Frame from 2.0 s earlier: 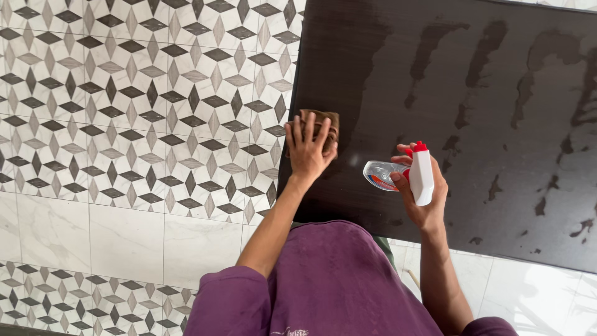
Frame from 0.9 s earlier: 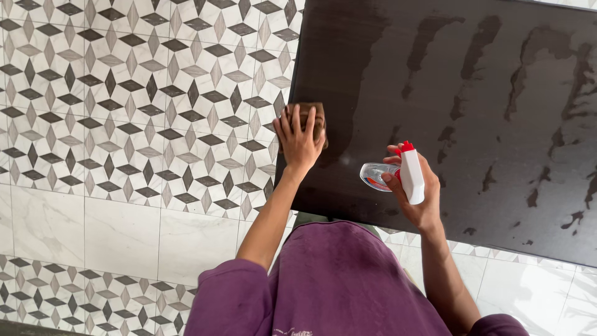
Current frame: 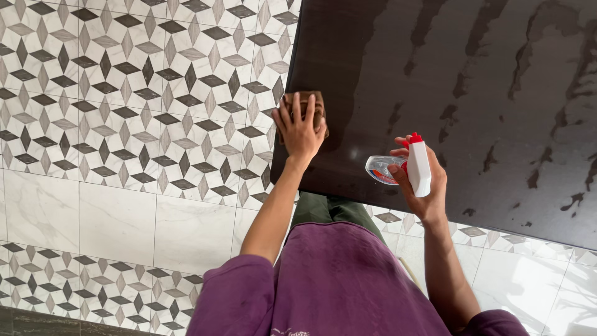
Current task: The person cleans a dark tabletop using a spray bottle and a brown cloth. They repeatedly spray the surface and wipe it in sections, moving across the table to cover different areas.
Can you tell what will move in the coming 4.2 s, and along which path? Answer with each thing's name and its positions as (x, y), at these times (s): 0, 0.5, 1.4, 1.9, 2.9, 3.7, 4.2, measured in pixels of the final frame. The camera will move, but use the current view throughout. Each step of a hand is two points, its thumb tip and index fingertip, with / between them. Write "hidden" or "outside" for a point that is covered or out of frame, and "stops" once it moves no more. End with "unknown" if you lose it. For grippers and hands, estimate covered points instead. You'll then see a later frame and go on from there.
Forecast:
brown cloth: (303, 115) (317, 137) (309, 145) (311, 126) (320, 148) (347, 171) (346, 172)
spray bottle with white and red trigger head: (403, 168) (403, 170) (401, 171) (402, 171) (408, 199) (417, 236) (416, 237)
left hand: (322, 119)/(313, 97) (336, 150)/(334, 126) (329, 155)/(326, 132) (334, 138)/(328, 113) (313, 151)/(311, 129) (321, 171)/(337, 153) (324, 171)/(338, 156)
right hand: (388, 166)/(407, 137) (388, 167)/(406, 138) (386, 169)/(404, 139) (386, 170)/(404, 140) (390, 197)/(394, 174) (393, 230)/(388, 222) (393, 232)/(387, 221)

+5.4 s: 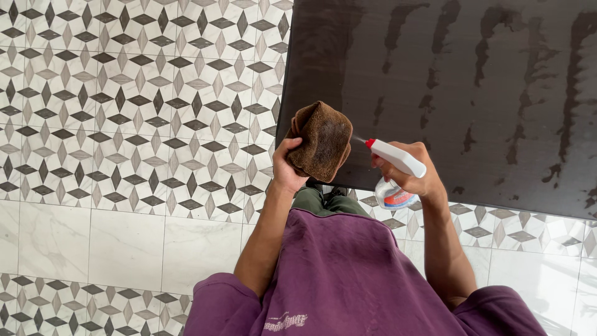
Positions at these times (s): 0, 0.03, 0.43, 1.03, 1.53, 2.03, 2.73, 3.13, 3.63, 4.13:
brown cloth: (320, 141) (320, 141) (325, 138) (317, 137) (309, 140) (325, 146) (323, 127) (310, 138) (324, 120) (303, 116)
spray bottle with white and red trigger head: (396, 173) (397, 173) (395, 182) (399, 163) (400, 159) (394, 147) (387, 146) stops
left hand: (296, 139)/(312, 128) (295, 139)/(311, 126) (300, 134)/(317, 125) (321, 142)/(313, 124) (327, 140)/(313, 123) (345, 159)/(333, 132) (340, 138)/(333, 113) (326, 148)/(312, 122) (343, 132)/(332, 107) (323, 119)/(305, 98)
right hand: (380, 164)/(372, 159) (379, 163)/(373, 160) (383, 184)/(369, 172) (387, 151)/(385, 134) (390, 147)/(389, 133) (382, 141)/(397, 118) (373, 150)/(388, 125) (377, 144)/(394, 120) (375, 146)/(389, 122) (370, 147)/(387, 124)

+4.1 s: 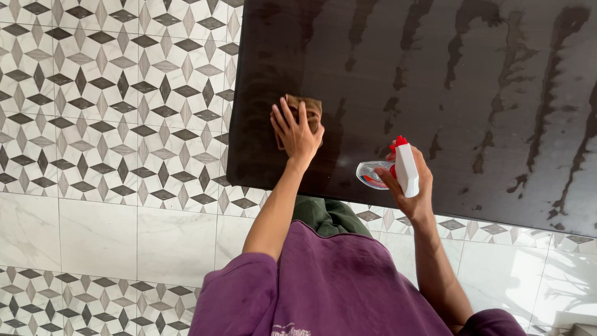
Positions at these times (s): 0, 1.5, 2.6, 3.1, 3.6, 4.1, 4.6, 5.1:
brown cloth: (298, 120) (326, 142) (309, 122) (315, 80) (306, 99) (322, 76) (305, 72) (331, 59)
left hand: (319, 124)/(301, 101) (342, 160)/(333, 129) (329, 129)/(316, 104) (341, 93)/(330, 59) (327, 105)/(313, 78) (344, 91)/(338, 57) (331, 78)/(311, 47) (360, 71)/(345, 39)
right hand: (375, 171)/(394, 146) (384, 163)/(401, 141) (378, 165)/(391, 144) (375, 166)/(388, 143) (372, 166)/(384, 143) (374, 163)/(385, 142) (379, 161)/(395, 135) (379, 157)/(409, 127)

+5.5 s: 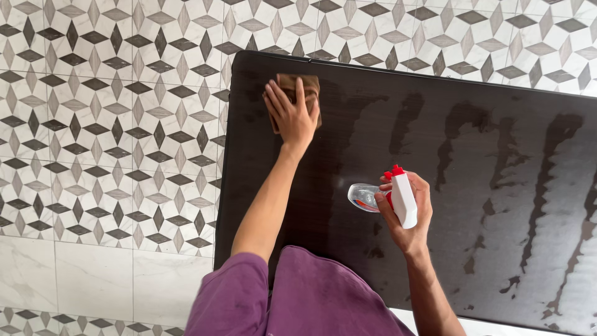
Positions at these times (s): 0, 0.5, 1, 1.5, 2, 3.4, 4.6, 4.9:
brown cloth: (295, 101) (326, 81) (300, 90) (322, 82) (300, 77) (332, 81) (301, 124) (280, 123)
spray bottle with white and red trigger head: (388, 197) (393, 198) (393, 199) (391, 197) (392, 196) (387, 198) (382, 212) (384, 217)
left hand: (317, 100)/(299, 77) (353, 92)/(343, 60) (321, 89)/(304, 63) (343, 94)/(339, 64) (324, 79)/(311, 52) (354, 91)/(347, 60) (314, 133)/(312, 110) (291, 127)/(279, 104)
right hand: (377, 195)/(402, 172) (382, 195)/(404, 175) (380, 196)/(401, 176) (380, 195)/(399, 174) (377, 197)/(397, 175) (374, 199)/(391, 177) (368, 212)/(385, 186) (368, 215)/(384, 189)

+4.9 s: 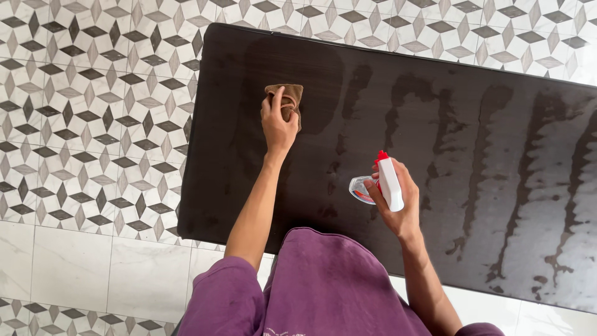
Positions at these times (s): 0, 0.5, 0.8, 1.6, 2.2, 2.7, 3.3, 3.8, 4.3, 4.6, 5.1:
brown cloth: (283, 105) (321, 150) (335, 176) (329, 175) (324, 173) (323, 171) (325, 178) (323, 178) (316, 166) (316, 164) (308, 125)
spray bottle with white and red trigger head: (381, 185) (372, 198) (365, 208) (373, 227) (367, 231) (379, 231) (381, 232) (388, 228) (392, 233) (391, 230) (396, 212)
left hand: (293, 110)/(283, 87) (297, 144)/(303, 125) (302, 166)/(329, 153) (315, 184)/(314, 160) (315, 186)/(313, 166) (315, 182)/(315, 161) (313, 184)/(318, 165) (306, 182)/(313, 167) (295, 171)/(303, 157) (297, 168)/(303, 155) (312, 142)/(305, 121)
right hand: (366, 182)/(380, 158) (354, 197)/(367, 169) (344, 208)/(358, 178) (359, 224)/(368, 192) (348, 229)/(348, 207) (360, 219)/(358, 215) (364, 220)/(359, 213) (372, 212)/(368, 206) (375, 222)/(369, 212) (374, 220)/(369, 202) (387, 195)/(386, 179)

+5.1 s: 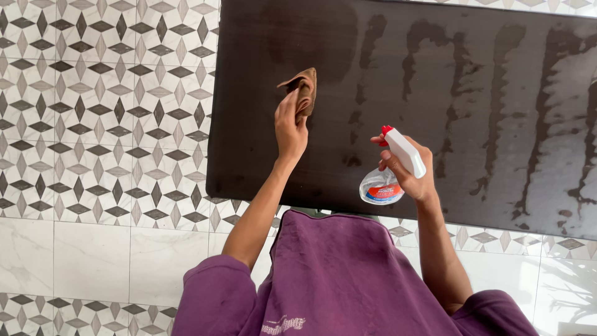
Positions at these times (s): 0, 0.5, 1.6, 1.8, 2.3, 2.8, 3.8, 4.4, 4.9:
brown cloth: (301, 93) (310, 92) (305, 83) (317, 88) (293, 91) (323, 99) (329, 121) (318, 106) (311, 126)
spray bottle with white and red trigger head: (393, 169) (391, 152) (383, 143) (382, 144) (380, 145) (385, 130) (393, 136) (390, 138) (384, 140)
left hand: (307, 112)/(298, 89) (316, 115)/(320, 88) (331, 89)/(316, 63) (341, 101)/(332, 75) (316, 101)/(307, 77) (346, 113)/(340, 92) (350, 136)/(345, 115) (342, 115)/(334, 93) (331, 138)/(325, 117)
right hand: (382, 152)/(381, 138) (380, 138)/(379, 124) (372, 132)/(371, 118) (370, 133)/(369, 120) (365, 139)/(373, 117) (373, 125)/(395, 101) (382, 129)/(406, 110) (379, 131)/(399, 114) (372, 133)/(391, 116)

